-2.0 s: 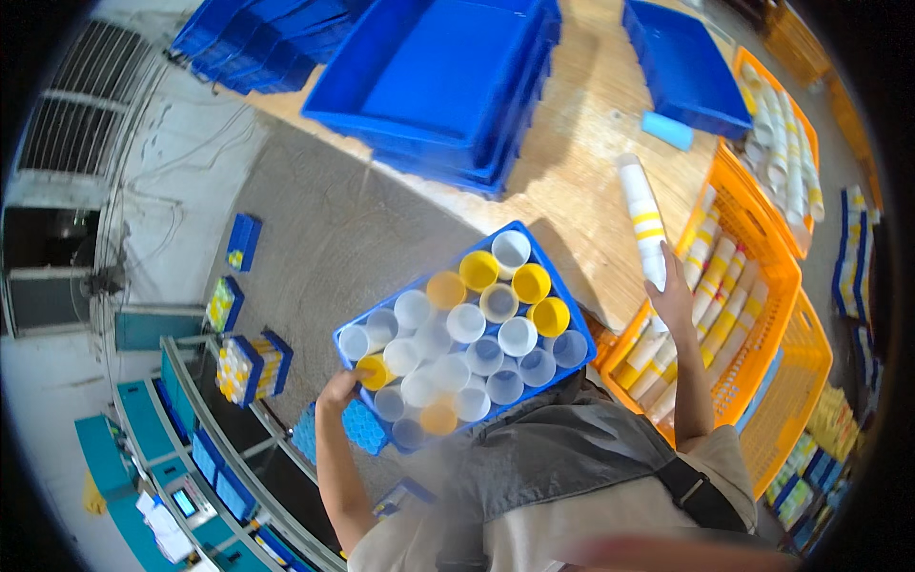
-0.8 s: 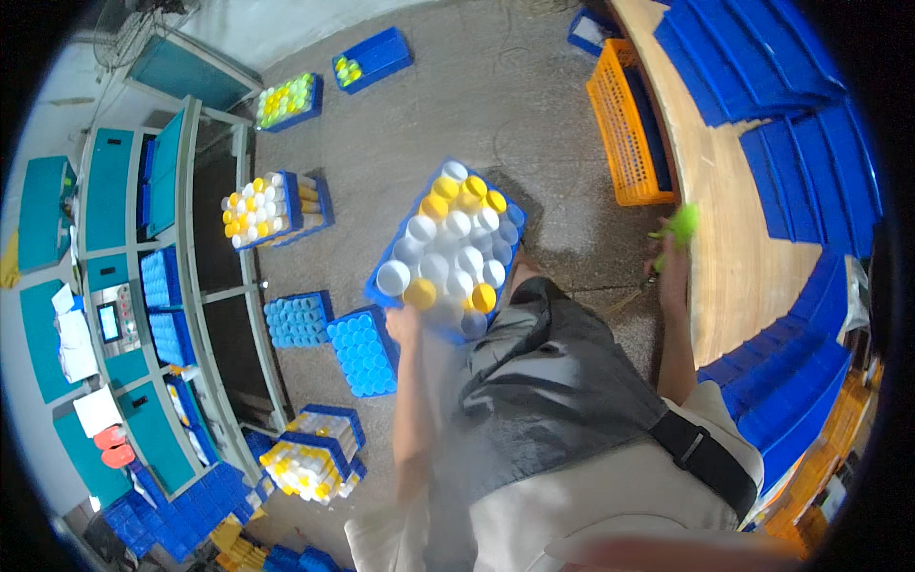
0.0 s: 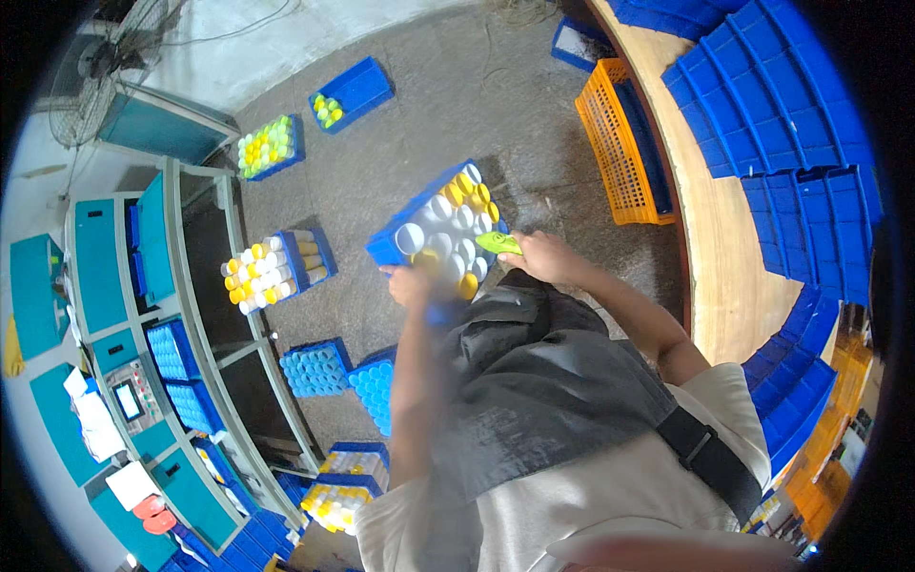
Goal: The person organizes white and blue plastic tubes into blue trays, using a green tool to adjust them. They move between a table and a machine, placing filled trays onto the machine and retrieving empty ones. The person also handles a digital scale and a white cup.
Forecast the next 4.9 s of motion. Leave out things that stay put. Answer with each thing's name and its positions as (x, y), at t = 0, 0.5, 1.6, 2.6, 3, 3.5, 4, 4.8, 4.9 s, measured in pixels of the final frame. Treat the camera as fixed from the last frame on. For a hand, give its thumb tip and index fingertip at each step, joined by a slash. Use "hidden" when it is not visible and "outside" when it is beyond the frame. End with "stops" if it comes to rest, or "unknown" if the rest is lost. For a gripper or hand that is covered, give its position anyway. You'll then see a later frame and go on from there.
blue tray of cups: (440, 240) (428, 227) (426, 220) (431, 228) (431, 223) (428, 218) (421, 219) stops
green air blow gun: (499, 243) (486, 248) (508, 164) (493, 279) (519, 232) (540, 181) (537, 222) (501, 243) (515, 255)
left hand: (415, 266)/(379, 269) (402, 251)/(367, 262) (392, 284)/(383, 284) (398, 262)/(372, 269) (394, 271)/(375, 276) (384, 283)/(385, 289) (375, 282)/(380, 288) (381, 258)/(373, 267) (382, 256)/(374, 266)
right hand: (501, 258)/(517, 240) (491, 261)/(507, 249) (511, 179)/(530, 179) (504, 294)/(518, 276) (524, 248)/(543, 238) (541, 194)/(559, 190) (539, 233)/(563, 237) (508, 259)/(527, 244) (523, 269)/(541, 253)

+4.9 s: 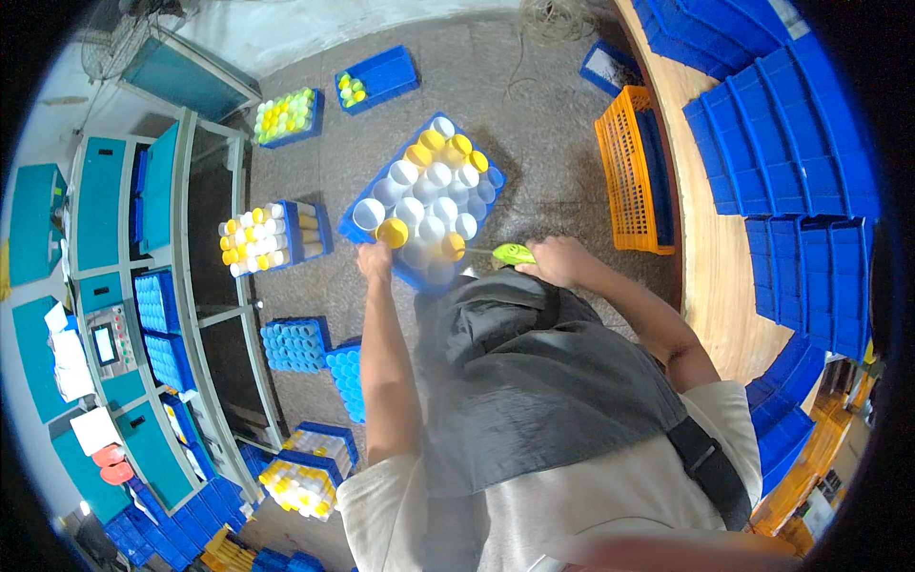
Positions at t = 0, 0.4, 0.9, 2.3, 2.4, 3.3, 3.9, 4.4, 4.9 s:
blue tray of cups: (423, 203) (419, 197) (400, 194) (142, 214) (142, 214) (142, 214) (142, 214) hidden hidden
green air blow gun: (513, 255) (492, 248) (491, 205) (285, 140) (295, 154) (547, 469) hidden hidden hidden
stack of white and yellow cups: hidden hidden hidden hidden hidden (659, 540) (659, 540) (670, 524) outside
blue plastic tray: hidden hidden hidden hidden hidden (745, 482) (745, 482) (718, 537) (647, 531)
left hand: (381, 238)/(371, 247) (380, 227)/(369, 242) (361, 239)/(356, 247) (211, 188)/(220, 189) (268, 202)/(266, 206) (496, 388)/(523, 371) (709, 433)/(718, 423) (730, 524)/(742, 512) (651, 520)/(664, 515)
right hand: (518, 269)/(539, 257) (500, 263)/(517, 248) (495, 218)/(518, 203) (284, 156)/(287, 133) (296, 170)/(299, 144) (532, 463)/(553, 464) (640, 545)/(642, 548) (642, 533)/(652, 534) outside

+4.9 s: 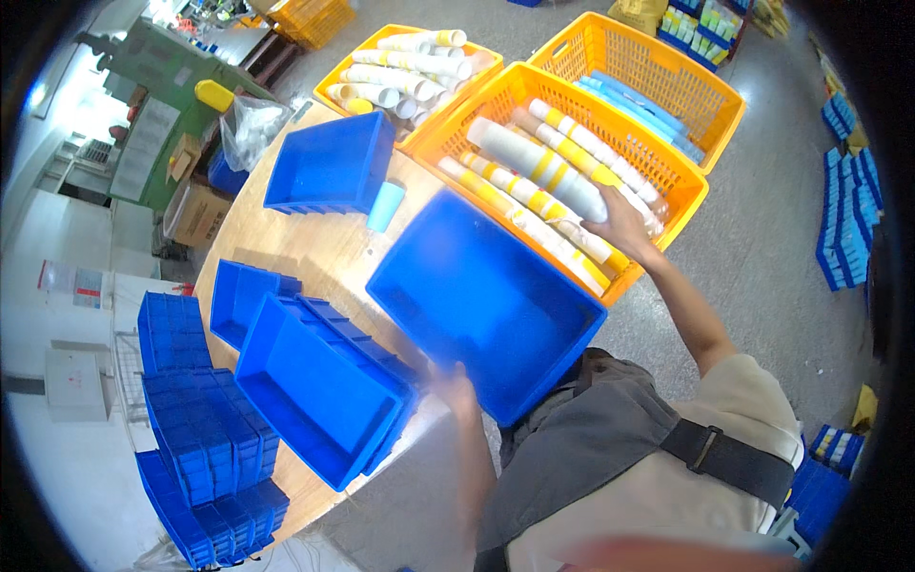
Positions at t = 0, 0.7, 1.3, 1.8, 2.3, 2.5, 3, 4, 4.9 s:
stack of white and yellow cups: (538, 166) (449, 372) (457, 374) (454, 388) (465, 363) (461, 368) (457, 385) (467, 374) (493, 358)
yellow plastic cup: hidden hidden (428, 306) (407, 270) stops
left hand: (453, 361)/(432, 351) (414, 320)/(453, 302) (412, 331)/(446, 318) (415, 357)/(451, 347) (434, 341)/(474, 333) (430, 352)/(471, 341) (433, 381)/(470, 366) (449, 377)/(484, 375) (470, 354)/(501, 349)
right hand: (580, 227)/(590, 187) (443, 239)/(432, 258) (425, 293)/(422, 320) (423, 301)/(421, 329) (449, 303)/(444, 320) (457, 286)/(445, 315) (445, 308)/(435, 333) (454, 333)/(446, 348) (555, 284)/(540, 308)

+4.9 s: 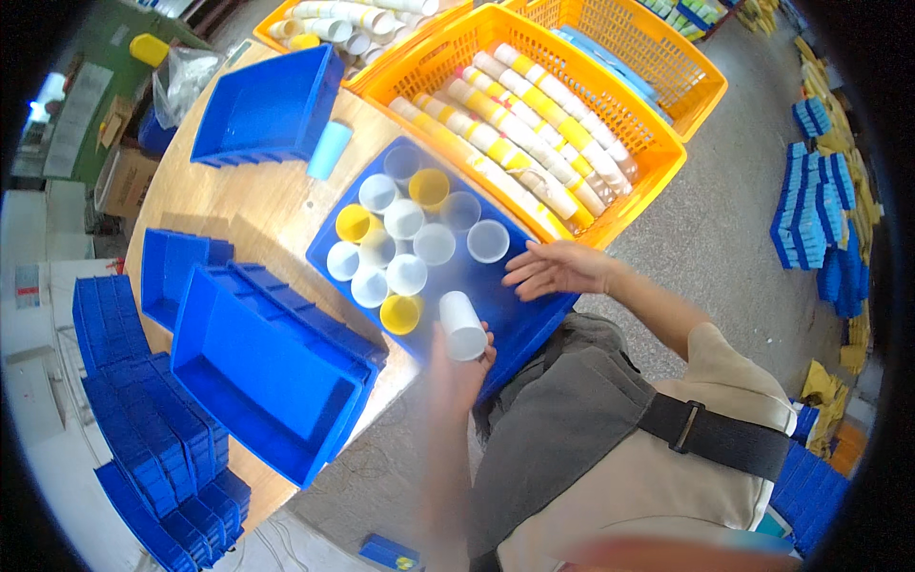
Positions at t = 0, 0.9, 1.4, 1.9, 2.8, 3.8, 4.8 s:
blue plastic tray: (443, 269) (439, 274) (454, 252) (450, 274) stops
long stack of white and yellow cups: (493, 146) (499, 129) (438, 378) (534, 493) (531, 503) (551, 503) (535, 523)
left hand: (436, 323)/(469, 315) (475, 332)/(483, 321) (535, 249)/(560, 243) (505, 429)/(530, 402) (485, 422)/(506, 413) (514, 417)/(527, 398) (506, 475)/(500, 446)
right hand: (534, 243)/(513, 268) (561, 194)/(563, 175) (572, 245)/(565, 208) (485, 350)/(472, 377) (441, 365)/(436, 374) (510, 291)/(497, 321) (464, 372)/(446, 375)

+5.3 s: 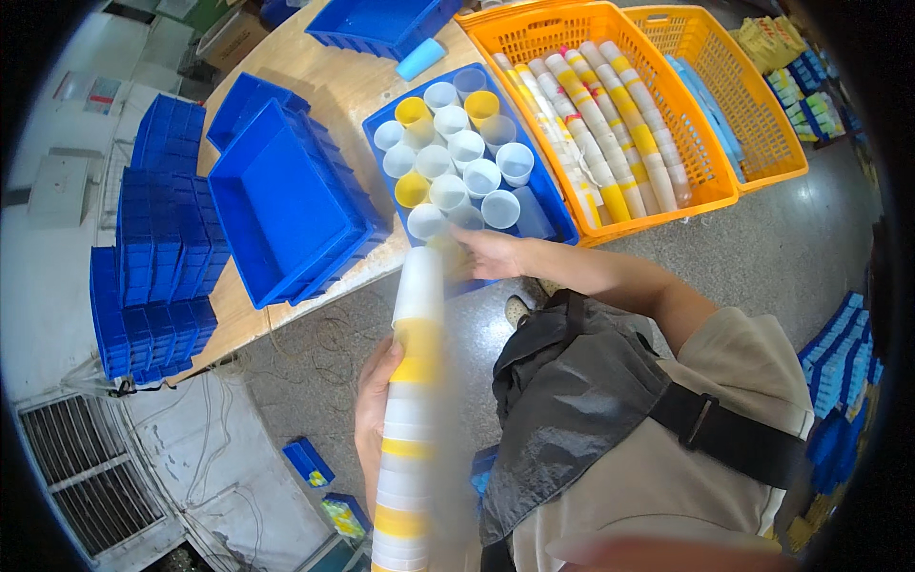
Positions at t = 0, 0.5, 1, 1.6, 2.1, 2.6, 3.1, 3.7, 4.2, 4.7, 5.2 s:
green air blow gun: hidden hidden hidden hidden hidden hidden hidden hidden (202, 301) (262, 203) (241, 438)
blue plastic tray: (469, 177) (469, 177) (469, 177) (469, 177) (469, 177) (469, 177) (469, 177) (460, 267) (420, 442) (356, 475) (300, 465)
long stack of white and yellow cups: (410, 415) (450, 404) (464, 393) (418, 434) (404, 443) (383, 462) (443, 342) (464, 115) (334, 242) hidden hidden
yellow plastic cup: hidden hidden hidden (440, 324) (470, 240) (471, 241) (471, 242) hidden hidden hidden hidden
translucent plastic cup: hidden hidden hidden (508, 221) (533, 187) (533, 187) (533, 187) hidden hidden hidden hidden
translucent plastic cup: hidden hidden hidden hidden (422, 331) (431, 255) (436, 259) hidden hidden hidden hidden
left hand: (396, 344)/(419, 329) (464, 324)/(485, 318) (482, 296)/(504, 304) (421, 360)/(439, 348) (410, 392)/(421, 361) (370, 397)/(400, 369) (380, 342)/(376, 336) (447, 355)/(450, 348) (455, 495)/(459, 491) (400, 495)/(410, 490) (330, 481)/(344, 490)
right hand: (447, 234)/(438, 251) (529, 213)/(528, 209) (537, 220)/(521, 199) (505, 238)/(503, 181) (469, 264)/(467, 206) (437, 280)/(421, 235) (500, 361)/(452, 317) (538, 147)/(519, 109) (306, 350)/(290, 341) (275, 216)/(275, 201) (261, 426)/(265, 422)

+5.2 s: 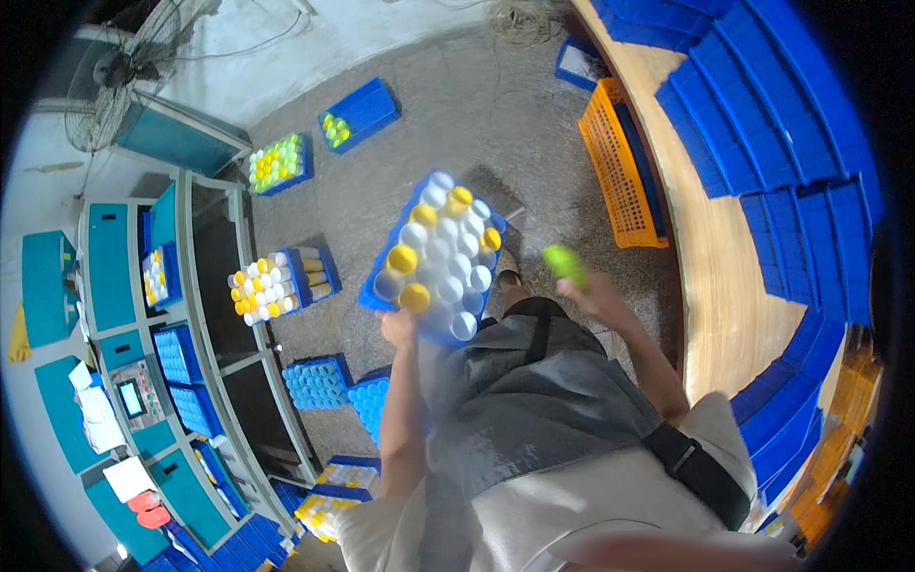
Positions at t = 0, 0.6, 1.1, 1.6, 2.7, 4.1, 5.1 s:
green air blow gun: (565, 265) (462, 201) (488, 115) (478, 129) (446, 158) (422, 255) (500, 143)
blue plastic tray: (435, 257) (415, 207) (408, 192) (414, 191) (410, 194) (387, 210) (394, 200)
left hand: (406, 301)/(387, 311) (378, 257)/(355, 253) (365, 257)/(360, 259) (372, 251)/(363, 254) (376, 243)/(355, 239) (366, 247)/(344, 256) (354, 274)/(355, 273)
right hand: (567, 288)/(562, 275) (478, 227)/(498, 218) (498, 131)/(518, 131) (489, 148)/(509, 144) (463, 184)/(483, 179) (452, 264)/(471, 256) (510, 158)/(529, 155)

